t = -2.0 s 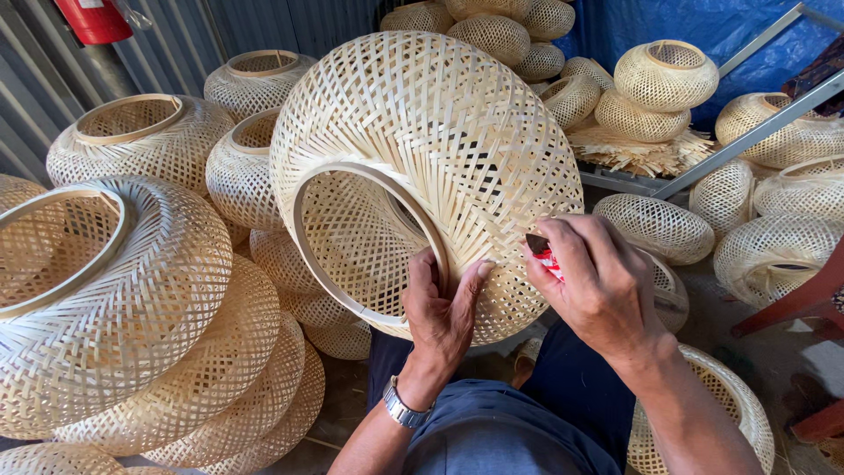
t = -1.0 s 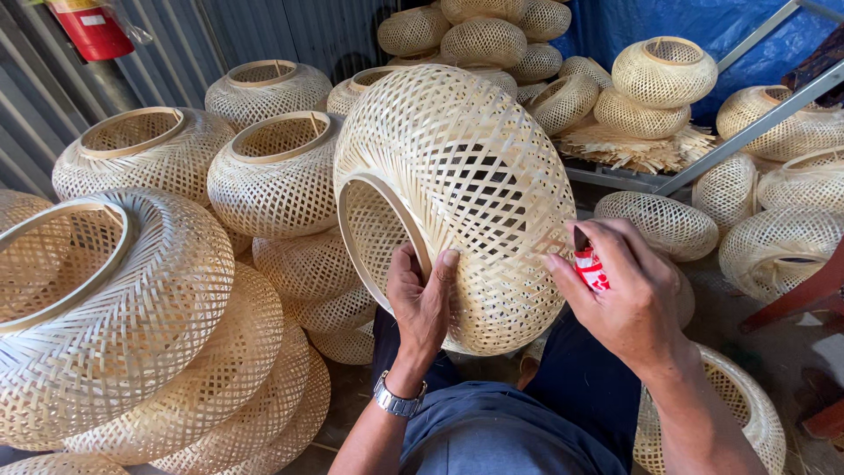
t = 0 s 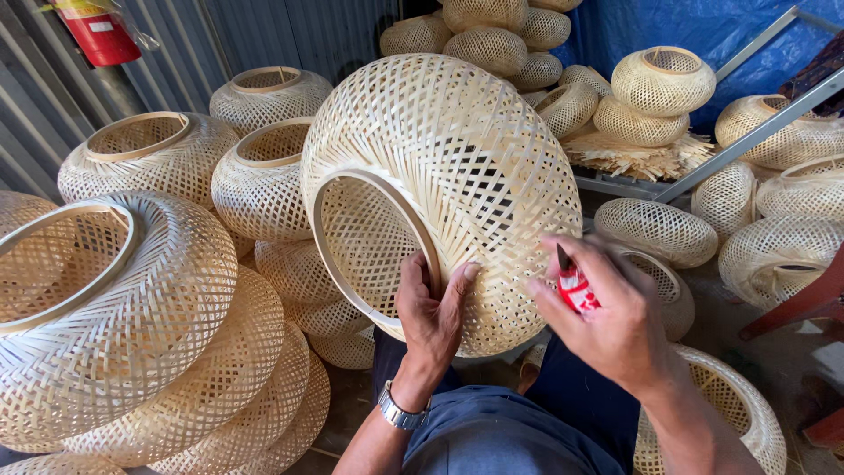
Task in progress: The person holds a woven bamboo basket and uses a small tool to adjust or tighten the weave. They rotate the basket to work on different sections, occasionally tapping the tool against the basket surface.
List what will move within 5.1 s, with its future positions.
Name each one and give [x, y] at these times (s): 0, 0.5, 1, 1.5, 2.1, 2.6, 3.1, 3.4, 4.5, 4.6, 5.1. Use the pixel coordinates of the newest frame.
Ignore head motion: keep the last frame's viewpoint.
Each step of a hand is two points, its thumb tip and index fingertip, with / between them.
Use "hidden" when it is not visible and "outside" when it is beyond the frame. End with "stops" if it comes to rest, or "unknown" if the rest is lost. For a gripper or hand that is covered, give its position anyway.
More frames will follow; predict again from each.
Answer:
round woven bamboo basket: [440, 202] [417, 195] [414, 201] [436, 174] [463, 189] [484, 162] [453, 153] [462, 162] [488, 163] [488, 162] [491, 171]
knife with red and white wrap: [576, 289] [532, 302] [529, 299] [597, 296] [563, 317] [633, 261] [581, 254] [576, 255] [602, 272] [600, 272] [584, 270]
left hand: [469, 266]/[441, 254] [473, 272]/[439, 257] [472, 276]/[437, 262] [460, 244]/[437, 234] [433, 128]/[439, 129] [500, 161]/[480, 158] [520, 180]/[483, 167] [520, 181]/[485, 172] [480, 171]/[464, 144] stops
right hand: [530, 283]/[548, 240] [494, 315]/[497, 248] [494, 311]/[494, 250] [581, 269]/[588, 225] [548, 294]/[545, 288] [591, 240]/[617, 215] [563, 243]/[580, 213] [563, 240]/[581, 207] [573, 256]/[596, 230] [571, 256]/[596, 231] [567, 264]/[588, 233]

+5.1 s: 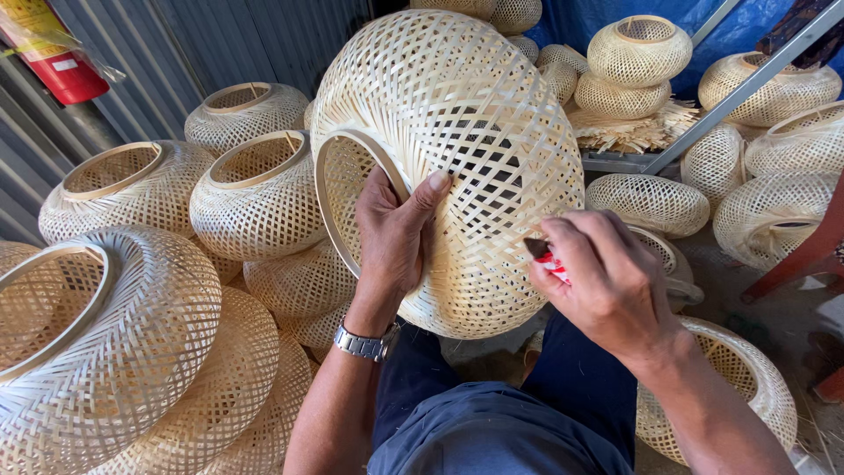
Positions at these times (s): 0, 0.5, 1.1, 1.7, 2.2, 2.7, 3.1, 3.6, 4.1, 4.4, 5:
round woven bamboo basket: [447, 173] [459, 193] [467, 205] [465, 211] [463, 220] [457, 231] [454, 233] [438, 232] [389, 207] [381, 208] [427, 214]
knife with red and white wrap: [550, 263] [605, 269] [574, 289] [548, 300] [572, 283] [563, 296] [575, 298] [559, 287] [532, 285] [523, 269] [600, 288]
left hand: [435, 179]/[425, 152] [403, 179]/[409, 161] [404, 184]/[417, 174] [415, 190]/[423, 178] [425, 233]/[423, 208] [433, 249]/[427, 221] [445, 258]/[433, 234] [440, 253]/[418, 229] [452, 264]/[407, 243] [452, 263]/[405, 245] [422, 258]/[406, 232]
right hand: [534, 257]/[548, 225] [561, 258]/[586, 226] [524, 309]/[527, 253] [518, 312]/[515, 275] [534, 283]/[549, 255] [538, 294]/[552, 269] [535, 297]/[549, 265] [544, 296]/[545, 251] [522, 291]/[532, 231] [519, 284]/[518, 238] [593, 260]/[592, 217]

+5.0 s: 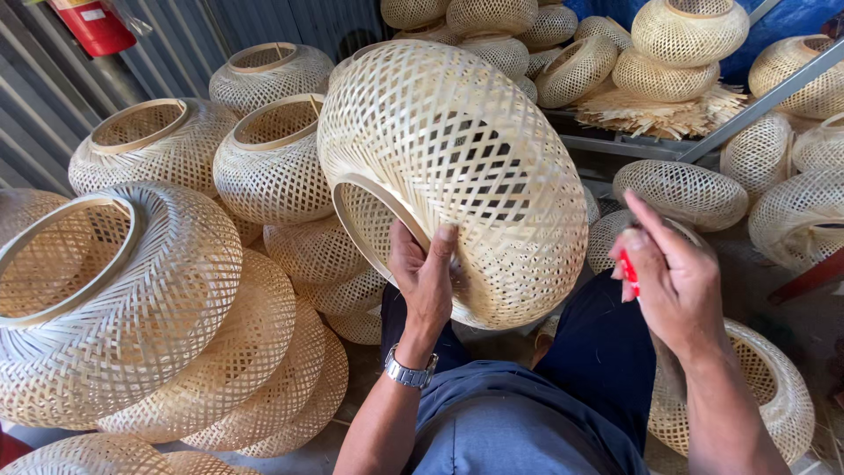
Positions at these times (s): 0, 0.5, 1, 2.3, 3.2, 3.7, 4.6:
round woven bamboo basket: [452, 183] [450, 176] [457, 177] [438, 181] [450, 190] [430, 171] [423, 175]
knife with red and white wrap: [630, 273] [571, 240] [578, 229] [544, 244] [549, 299] [580, 234] [545, 231]
left hand: [445, 229]/[429, 202] [475, 247]/[447, 209] [475, 248]/[450, 208] [474, 243]/[447, 211] [464, 238]/[443, 211] [489, 259]/[456, 240] [498, 264]/[454, 249]
right hand: [626, 243]/[630, 197] [574, 270]/[542, 188] [574, 263]/[519, 219] [544, 266]/[513, 193] [524, 306]/[486, 282] [545, 234]/[565, 196] [524, 229]/[536, 200]

